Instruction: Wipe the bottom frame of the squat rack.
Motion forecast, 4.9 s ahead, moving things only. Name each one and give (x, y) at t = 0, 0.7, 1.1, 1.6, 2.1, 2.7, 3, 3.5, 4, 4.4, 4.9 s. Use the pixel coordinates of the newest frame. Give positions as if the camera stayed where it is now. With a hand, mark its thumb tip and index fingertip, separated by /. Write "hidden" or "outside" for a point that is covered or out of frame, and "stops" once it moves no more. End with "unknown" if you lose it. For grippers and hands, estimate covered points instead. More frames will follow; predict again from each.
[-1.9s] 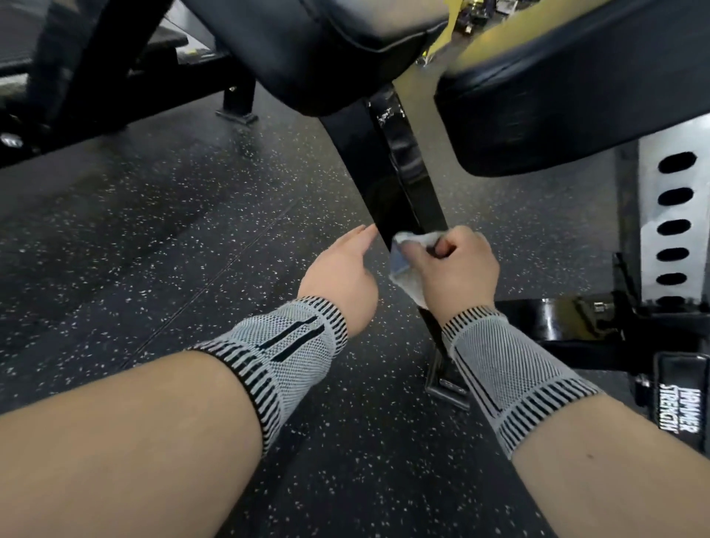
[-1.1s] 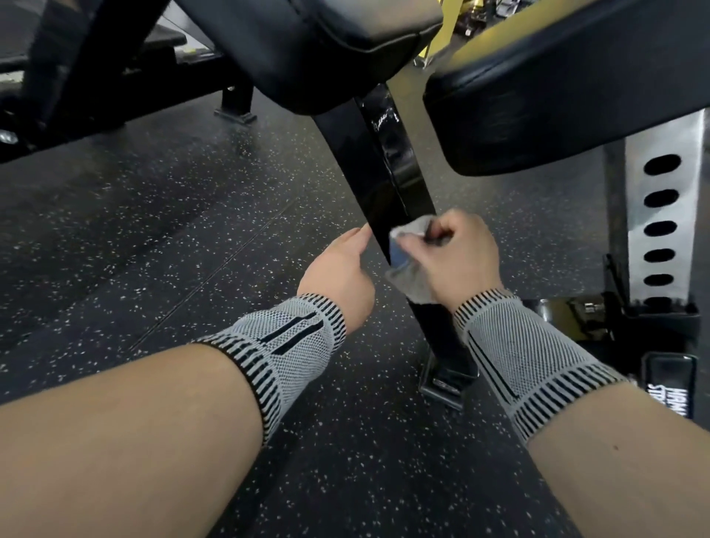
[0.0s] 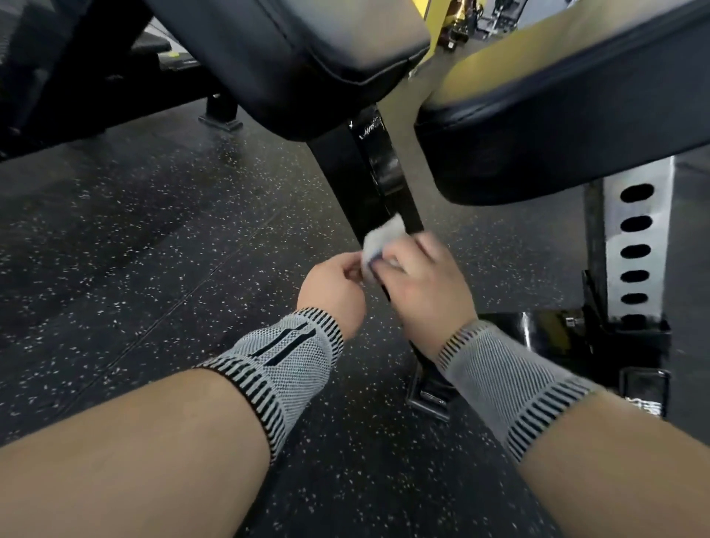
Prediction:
blue and white cleaning cloth: (380, 244) (428, 414) (415, 402) (383, 306) (322, 209) (72, 136) outside outside outside outside outside
left hand: (344, 285)/(373, 260) (377, 332)/(389, 307) (398, 347)/(400, 330) (366, 301)/(366, 314) (307, 216)/(319, 221) (51, 153)/(62, 170) outside outside outside outside outside
right hand: (391, 278)/(384, 272) (444, 439)/(431, 402) (441, 387)/(444, 391) (398, 293)/(404, 296) (336, 196)/(339, 193) (87, 123)/(95, 117) outside outside (36, 30)/outside (7, 60)/outside outside/(6, 134)

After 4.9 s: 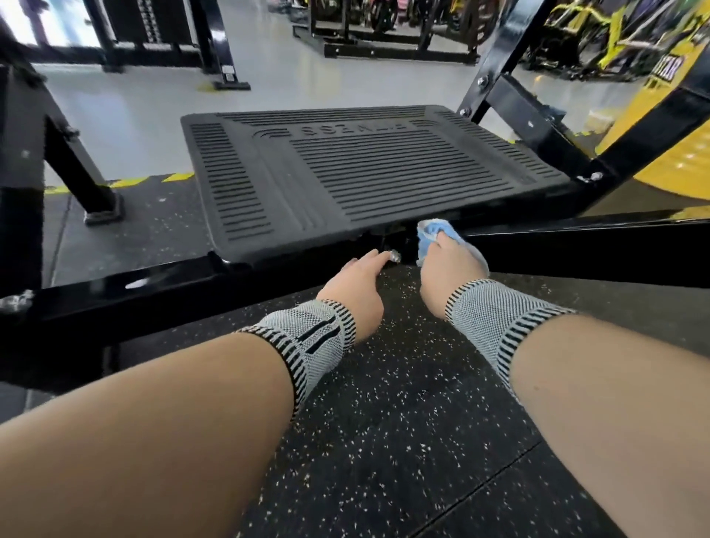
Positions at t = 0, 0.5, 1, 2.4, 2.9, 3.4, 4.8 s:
blue and white cleaning cloth: (437, 237) (378, 311) (110, 371) (88, 383) (16, 371) outside hidden
left hand: (364, 291)/(388, 242) (298, 321)/(316, 269) (51, 375)/(56, 327) (23, 331)/outside (25, 353)/outside outside unknown
right hand: (425, 283)/(431, 269) (385, 305)/(387, 299) (137, 369)/(122, 364) (96, 383)/(90, 367) unknown

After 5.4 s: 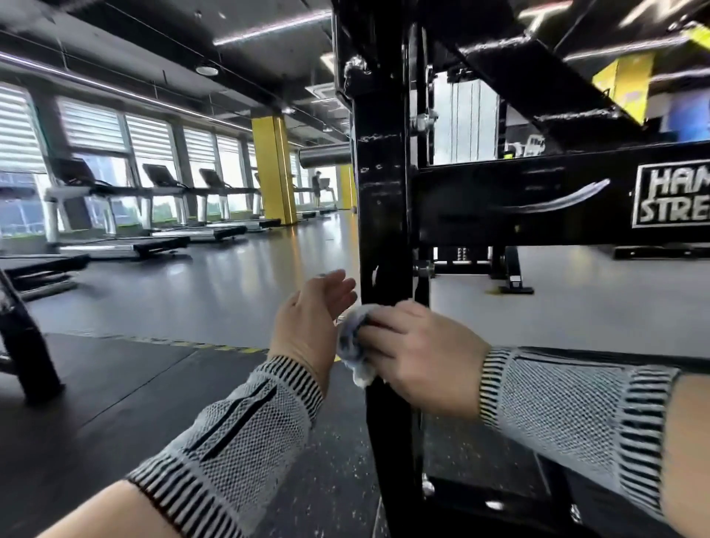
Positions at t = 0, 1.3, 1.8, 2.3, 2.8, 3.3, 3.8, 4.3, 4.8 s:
blue and white cleaning cloth: (354, 342) (356, 226) (365, 260) (344, 199) (358, 308) (376, 398) (434, 361) (419, 350) (435, 424)
left hand: (324, 281)/(351, 280) (304, 194)/(332, 205) (323, 195)/(353, 206) (312, 185)/(343, 192) (313, 228)/(343, 233) (366, 303)/(367, 298) (405, 332)/(378, 321) (416, 376)/(393, 374) (423, 426)/(398, 416)
right hand: (366, 348)/(370, 349) (376, 249)/(373, 249) (383, 270)/(387, 275) (363, 195)/(376, 206) (367, 301)/(369, 304) (395, 403)/(391, 403) (424, 367)/(412, 367) (421, 373)/(411, 356) (414, 486)/(416, 420)

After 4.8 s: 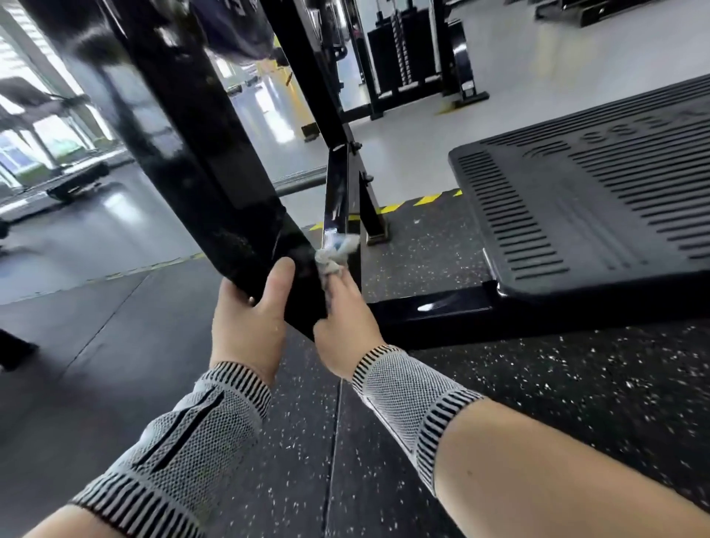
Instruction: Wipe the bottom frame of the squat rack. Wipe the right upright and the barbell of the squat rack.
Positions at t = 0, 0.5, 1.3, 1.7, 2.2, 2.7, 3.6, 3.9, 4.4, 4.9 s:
blue and white cleaning cloth: (335, 253) (342, 317) (351, 428) outside hidden hidden hidden hidden hidden hidden
left hand: (291, 256)/(275, 256) (314, 305)/(309, 303) (327, 401)/(340, 407) outside unknown
right hand: (323, 320)/(315, 256) (329, 345)/(323, 335) (320, 458)/(317, 443) outside unknown

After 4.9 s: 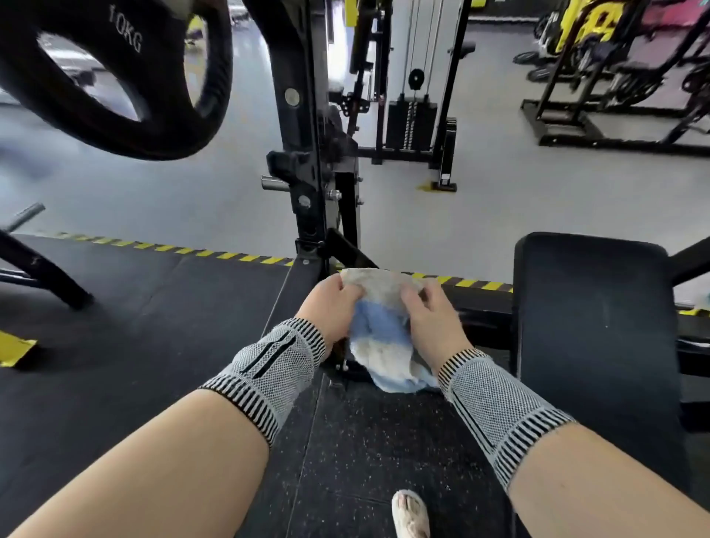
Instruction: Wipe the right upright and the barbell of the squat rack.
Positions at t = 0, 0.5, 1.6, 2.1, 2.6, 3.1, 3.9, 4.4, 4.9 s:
blue and white cleaning cloth: (384, 327) (391, 312) (367, 276) (355, 272) (369, 283) (372, 255) (388, 283) (378, 285) (336, 216)
left hand: (361, 287)/(367, 293) (389, 288)/(381, 276) (318, 254)/(300, 236) (317, 254)/(299, 237) (317, 254)/(299, 238) (317, 254)/(298, 236) (321, 254)/(310, 236) (312, 258)/(309, 243) (307, 255)/(296, 230)
right hand: (400, 288)/(402, 296) (389, 285)/(381, 284) (372, 273)/(370, 263) (356, 269)/(362, 259) (368, 282)/(367, 268) (367, 236)/(369, 241) (392, 281)/(390, 281) (388, 284)/(385, 289) (339, 238)/(332, 237)

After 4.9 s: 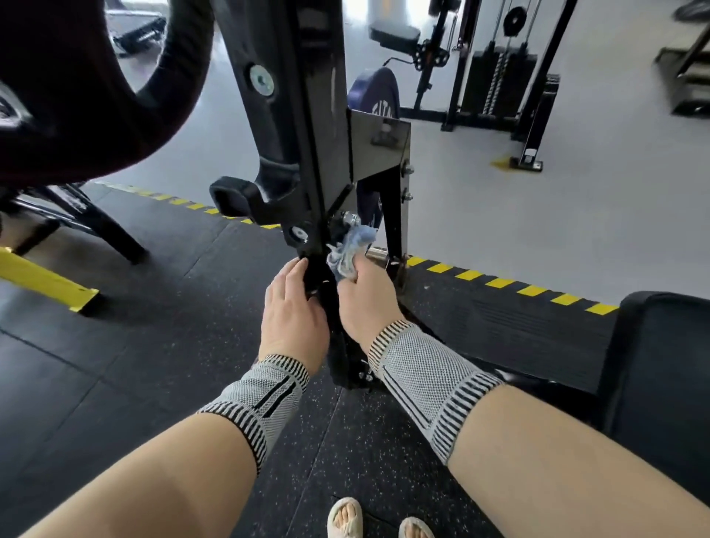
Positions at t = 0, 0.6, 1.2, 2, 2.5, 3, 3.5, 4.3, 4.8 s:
blue and white cleaning cloth: (351, 249) (328, 275) (343, 192) (308, 131) (334, 143) (332, 162) (338, 120) (354, 185) outside
left hand: (307, 297)/(298, 259) (304, 294)/(293, 254) (296, 225)/(281, 204) (260, 176)/(250, 137) (273, 116)/outside (267, 115)/outside (271, 118)/outside (267, 114)/outside (268, 126)/outside
right hand: (351, 280)/(341, 280) (328, 266)/(336, 268) (329, 200)/(322, 225) (312, 128)/(300, 105) (336, 126)/(323, 122) (338, 142)/(325, 138) (341, 78)/(332, 70) (365, 128)/(370, 148) (345, 37)/(327, 5)

